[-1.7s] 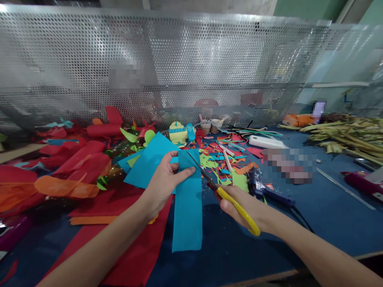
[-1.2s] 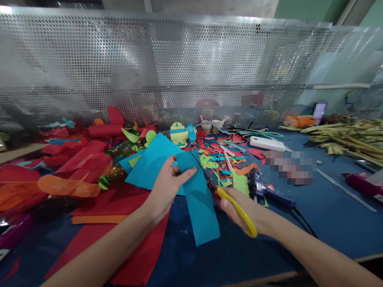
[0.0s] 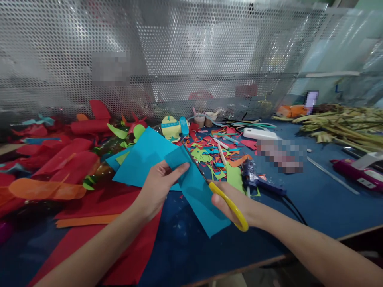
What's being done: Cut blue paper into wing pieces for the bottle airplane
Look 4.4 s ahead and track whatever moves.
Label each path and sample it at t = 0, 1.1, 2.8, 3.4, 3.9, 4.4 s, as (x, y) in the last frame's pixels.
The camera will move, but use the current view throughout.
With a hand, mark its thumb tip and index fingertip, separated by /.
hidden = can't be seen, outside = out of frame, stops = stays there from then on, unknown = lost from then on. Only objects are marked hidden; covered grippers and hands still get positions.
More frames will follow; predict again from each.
blue paper strip: (197, 191) (195, 196) (184, 188) (194, 207) (193, 206) (185, 196)
left hand: (192, 162)/(192, 158) (190, 162)/(191, 161) (186, 160)/(181, 174) (192, 165)/(188, 177) (192, 164)/(188, 177) (188, 162)/(183, 176)
right hand: (211, 198)/(216, 201) (209, 198)/(216, 203) (214, 204)/(208, 207) (212, 201)/(200, 199) (214, 199)/(210, 202) (212, 194)/(214, 200)

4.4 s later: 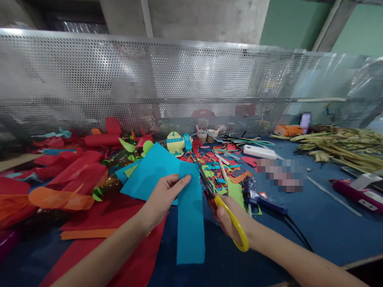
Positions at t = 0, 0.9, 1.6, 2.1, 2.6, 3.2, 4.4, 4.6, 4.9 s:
blue paper strip: (190, 209) (178, 204) (158, 214) (192, 214) (197, 200) (163, 217) (177, 201) stops
left hand: (194, 176)/(189, 189) (190, 173)/(189, 178) (186, 173)/(182, 179) (202, 191)/(200, 186) (185, 168)/(201, 175) (187, 171)/(186, 179) (192, 175)/(192, 180) stops
right hand: (215, 207)/(217, 215) (214, 207)/(218, 215) (218, 214)/(218, 218) (228, 182)/(211, 213) (221, 211)/(213, 211) (220, 215)/(212, 221) (219, 210)/(213, 217) (219, 210)/(216, 216) (220, 211)/(217, 214)

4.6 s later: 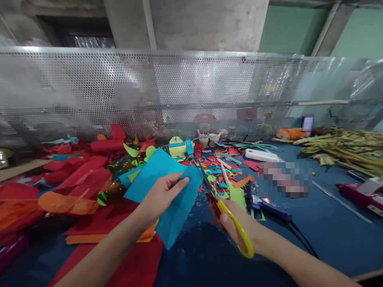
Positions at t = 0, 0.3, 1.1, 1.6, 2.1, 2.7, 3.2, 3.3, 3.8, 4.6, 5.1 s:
blue paper strip: (179, 206) (178, 206) (173, 203) (167, 201) (184, 198) (181, 182) (161, 184) (159, 187) (157, 191) (152, 200) (152, 200)
left hand: (193, 180)/(193, 185) (193, 179)/(192, 187) (191, 179)/(189, 175) (185, 177)/(185, 175) (216, 211)/(214, 229) (207, 200)/(202, 192) (190, 181)/(187, 185) (191, 181)/(189, 183) (196, 185)/(192, 185) stops
right hand: (221, 215)/(218, 221) (221, 216)/(219, 219) (221, 219)/(224, 221) (219, 218)/(222, 222) (219, 200)/(220, 218) (228, 215)/(217, 216) (216, 222)/(210, 226) (218, 224)/(209, 228) (219, 225)/(209, 227) (215, 219)/(208, 224) (217, 217)/(210, 225)

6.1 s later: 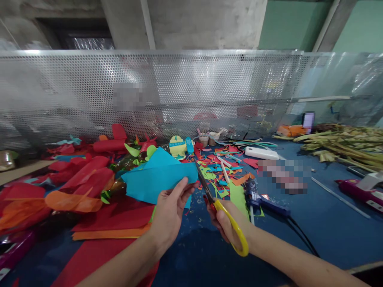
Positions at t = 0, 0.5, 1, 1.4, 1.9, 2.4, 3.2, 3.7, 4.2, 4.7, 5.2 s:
blue paper strip: (161, 179) (165, 173) (170, 177) (170, 177) (169, 176) (170, 172) (169, 161) (170, 164) (170, 165) (171, 162) (173, 166)
left hand: (190, 178)/(188, 182) (191, 176)/(190, 179) (194, 180)/(193, 183) (194, 179)/(192, 181) (193, 178)/(191, 178) (190, 177)/(188, 178) (187, 174)/(170, 185) (184, 173)/(166, 185) (186, 172)/(169, 178) (185, 172)/(172, 175) (188, 177)/(182, 174)

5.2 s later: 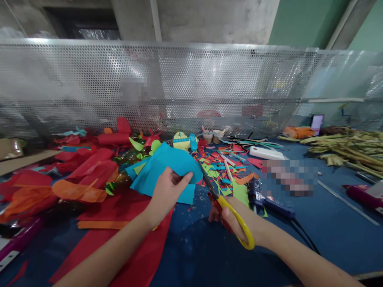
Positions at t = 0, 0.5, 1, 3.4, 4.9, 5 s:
blue paper strip: (177, 162) (178, 154) (175, 152) (166, 166) (173, 162) (172, 161)
left hand: (193, 173)/(187, 170) (196, 179)/(184, 170) (196, 178)/(184, 169) (198, 177)/(196, 178) (197, 176)/(194, 178) (197, 176)/(194, 181)
right hand: (222, 210)/(215, 221) (222, 211)/(216, 220) (221, 208)/(220, 217) (224, 214)/(213, 218) (221, 209)/(224, 215) (221, 208)/(224, 214)

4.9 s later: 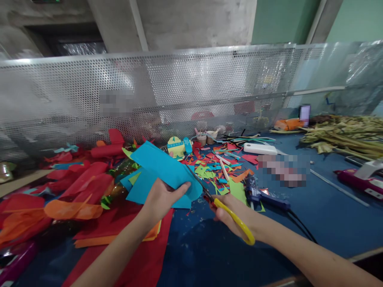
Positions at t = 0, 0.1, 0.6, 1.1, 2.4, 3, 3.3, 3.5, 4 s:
left hand: (191, 180)/(188, 182) (191, 181)/(189, 185) (190, 181)/(189, 183) (190, 182)/(187, 188) (190, 183)/(183, 190) (190, 183)/(188, 179) (190, 184)/(190, 181) (190, 185)/(190, 184) (190, 185)/(189, 186)

